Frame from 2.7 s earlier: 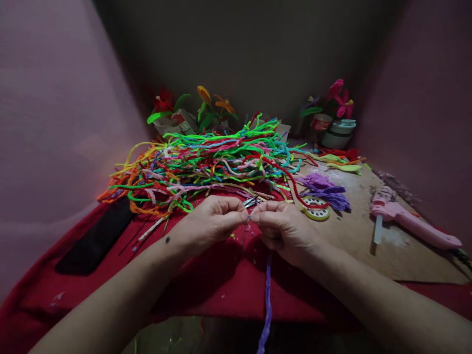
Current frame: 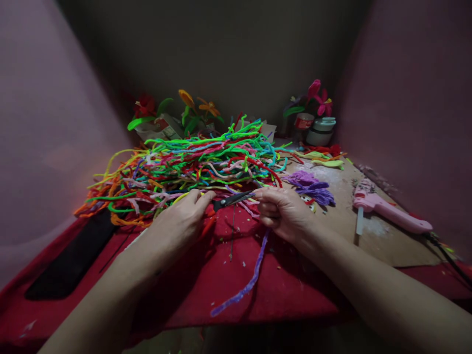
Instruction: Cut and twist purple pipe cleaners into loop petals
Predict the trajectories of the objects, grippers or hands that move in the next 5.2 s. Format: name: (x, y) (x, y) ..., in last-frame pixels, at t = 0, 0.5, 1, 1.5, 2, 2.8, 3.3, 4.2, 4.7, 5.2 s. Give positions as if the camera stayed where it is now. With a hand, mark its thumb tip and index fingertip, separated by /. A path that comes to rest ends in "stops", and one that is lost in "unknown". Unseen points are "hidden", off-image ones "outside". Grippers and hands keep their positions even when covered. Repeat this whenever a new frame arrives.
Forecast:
purple pipe cleaner: (260, 258) (259, 258) (259, 259) (259, 262) (262, 252) (185, 199) (177, 185) (200, 179) (226, 193) (243, 200)
scissors with yellow and orange handles: (213, 206) (212, 206) (214, 212) (218, 213) stops
left hand: (197, 212)/(214, 195) (197, 216)/(213, 197) (197, 221)/(210, 216) (214, 217)/(219, 208) (220, 176)/(227, 184) (145, 146)/(149, 151) (123, 142)/(130, 141) (194, 167)/(197, 172) (236, 194)/(241, 195) (240, 197)/(241, 204)
right hand: (256, 195)/(265, 199) (255, 197)/(265, 199) (255, 198)/(264, 199) (260, 188)/(269, 194) (236, 215)/(232, 227) (230, 227)/(227, 240) (233, 224)/(235, 242) (248, 200)/(239, 206) (247, 197)/(233, 196) (250, 193)/(245, 200)

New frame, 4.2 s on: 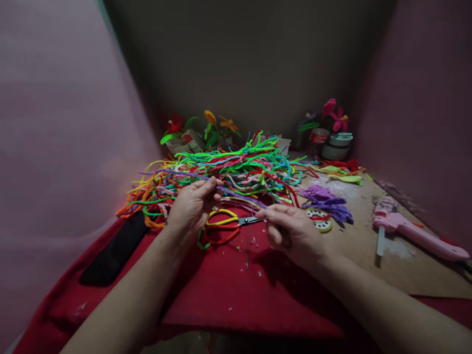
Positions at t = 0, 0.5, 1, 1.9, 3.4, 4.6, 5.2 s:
purple pipe cleaner: (225, 191) (247, 204) (262, 212) (257, 211) (250, 204) (256, 208) (258, 216)
left hand: (220, 180)/(222, 184) (256, 206)/(260, 207) (259, 208)/(259, 215) (255, 203)/(265, 211) (258, 209)/(255, 214) (258, 213)/(256, 221) (258, 228)/(253, 235)
right hand: (267, 212)/(258, 217) (266, 209)/(252, 207) (269, 206)/(264, 211) (263, 212)/(263, 222) (256, 225)/(261, 232) (262, 221)/(264, 225) (261, 233)/(264, 242)

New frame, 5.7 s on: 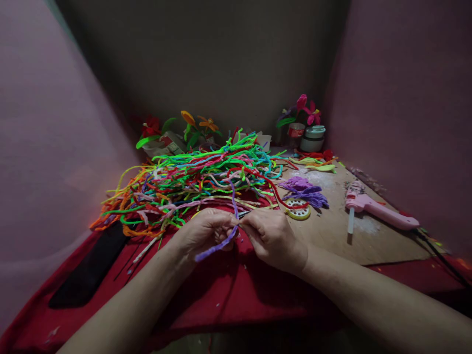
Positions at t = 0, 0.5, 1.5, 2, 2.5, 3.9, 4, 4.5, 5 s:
purple pipe cleaner: (235, 224) (232, 229) (231, 212) (236, 221) (239, 221) (238, 222) (239, 223) (238, 225) (237, 229)
left hand: (239, 222)/(231, 232) (235, 221)/(236, 224) (230, 210)/(225, 220) (233, 215)/(229, 228) (236, 214)/(233, 225) (240, 211)/(234, 217) (241, 212)/(233, 216) (235, 214)/(234, 222) (238, 214)/(233, 222)
right hand: (245, 227)/(242, 233) (241, 224)/(242, 232) (239, 215)/(233, 224) (240, 219)/(238, 225) (233, 227)/(236, 233) (238, 232)/(239, 243) (238, 235)/(239, 244) (236, 236)/(237, 239) (240, 243)/(231, 238)

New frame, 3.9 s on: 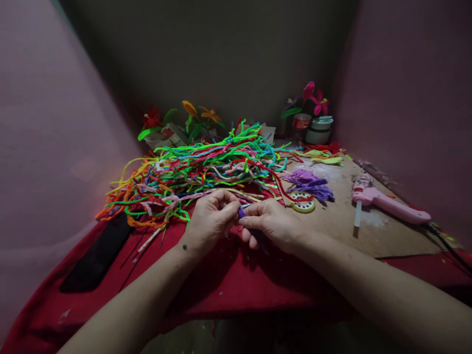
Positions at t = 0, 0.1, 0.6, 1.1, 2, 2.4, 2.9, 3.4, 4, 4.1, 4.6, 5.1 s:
purple pipe cleaner: (242, 213) (242, 215) (242, 216) (241, 220) (241, 221) (252, 201) (254, 199) (259, 200) (251, 200) (250, 200) (252, 203) (247, 207)
left hand: (243, 202)/(238, 208) (244, 203)/(237, 207) (238, 205)/(237, 213) (242, 205)/(236, 213) (247, 207)/(241, 213) (248, 210)/(245, 223) (247, 212)/(245, 219) (244, 206)/(248, 199) (240, 212)/(251, 213) (239, 211)/(248, 208) (245, 213)/(249, 209) (248, 215)/(242, 212)
right hand: (241, 223)/(243, 234) (241, 226)/(243, 235) (239, 227)/(241, 230) (244, 234)/(235, 228) (238, 228)/(236, 228) (246, 204)/(246, 205) (247, 200)/(251, 205) (258, 195)/(261, 197) (249, 208)/(250, 205) (247, 210)/(246, 206) (246, 215)/(245, 207) (243, 218)/(246, 207)

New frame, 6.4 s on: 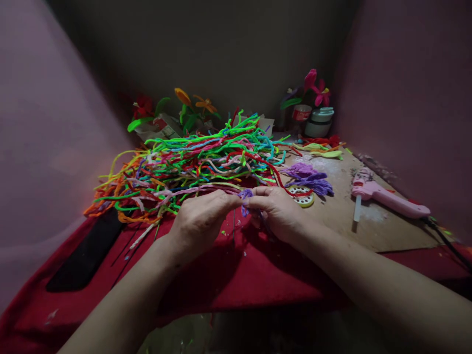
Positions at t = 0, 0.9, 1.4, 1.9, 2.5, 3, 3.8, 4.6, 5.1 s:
purple pipe cleaner: (246, 202) (243, 198) (244, 199) (251, 196) (247, 199) (247, 201) (241, 193) (242, 190) (243, 195)
left hand: (232, 208)/(245, 204) (240, 201)/(236, 199) (250, 212)/(248, 209) (243, 218)/(249, 210) (237, 224)/(241, 227) (245, 207)/(248, 214) (238, 199)/(236, 203) (238, 205)/(237, 204) (243, 204)/(246, 203)
right hand: (243, 203)/(247, 203) (242, 202)/(240, 204) (241, 205)/(239, 205) (249, 195)/(250, 196) (248, 194)/(250, 195) (246, 194)/(248, 196) (238, 204)/(238, 210) (252, 190)/(250, 196) (244, 199)/(243, 201)

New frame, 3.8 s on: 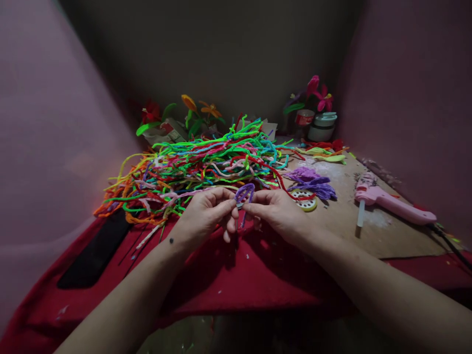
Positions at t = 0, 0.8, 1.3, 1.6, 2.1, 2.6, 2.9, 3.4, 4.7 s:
purple pipe cleaner: (245, 197) (246, 193) (246, 198) (243, 203) (247, 213) (251, 211) (248, 205) (244, 197) (236, 204)
left hand: (241, 202)/(240, 206) (242, 208)/(240, 207) (247, 207)/(250, 206) (247, 211)/(250, 212) (246, 218)/(248, 225) (251, 230)/(252, 229) (251, 214)/(246, 224) (248, 208)/(242, 220) (238, 201)/(237, 204)
right hand: (241, 207)/(242, 213) (255, 194)/(253, 199) (247, 202)/(246, 204) (250, 194)/(244, 194) (245, 202)/(248, 204) (251, 194)/(256, 199) (249, 196)/(251, 201) (244, 200)/(248, 206) (232, 215)/(237, 226)

